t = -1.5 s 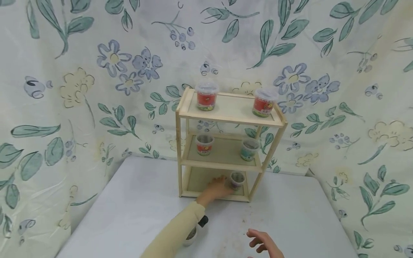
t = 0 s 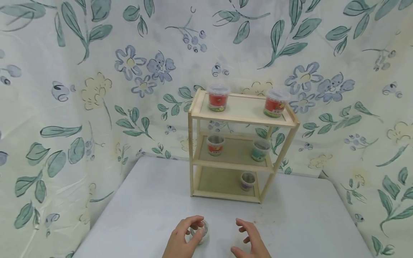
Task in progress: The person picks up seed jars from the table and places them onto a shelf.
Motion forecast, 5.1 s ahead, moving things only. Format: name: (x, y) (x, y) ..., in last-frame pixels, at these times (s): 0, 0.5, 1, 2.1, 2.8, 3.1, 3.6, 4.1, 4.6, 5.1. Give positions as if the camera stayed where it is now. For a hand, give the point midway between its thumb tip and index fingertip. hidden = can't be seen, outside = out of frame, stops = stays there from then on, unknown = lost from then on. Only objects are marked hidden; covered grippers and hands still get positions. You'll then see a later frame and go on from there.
small clear seed jar with pale label and silver packet inside: (199, 231) (199, 231) (199, 231) (200, 232) (225, 216) (236, 210) (241, 215) (241, 224) (239, 228) (236, 226)
left hand: (194, 220) (190, 223) (186, 224) (183, 225) (189, 223) (192, 224) (207, 225) (221, 224) stops
right hand: (223, 230) (201, 229) (192, 230) (189, 228) (215, 212) (226, 207) (231, 210) (231, 218) (229, 222) (229, 224)

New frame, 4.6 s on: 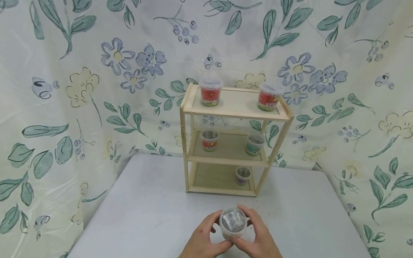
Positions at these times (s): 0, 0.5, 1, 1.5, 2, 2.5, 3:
small clear seed jar with pale label and silver packet inside: (233, 224) (230, 223) (213, 202) (210, 180) (209, 171) (207, 170) (206, 170)
left hand: (220, 222) (218, 221) (204, 202) (201, 182) (200, 172) (198, 170) (196, 170)
right hand: (223, 218) (223, 220) (230, 222) (234, 229) (239, 231) stops

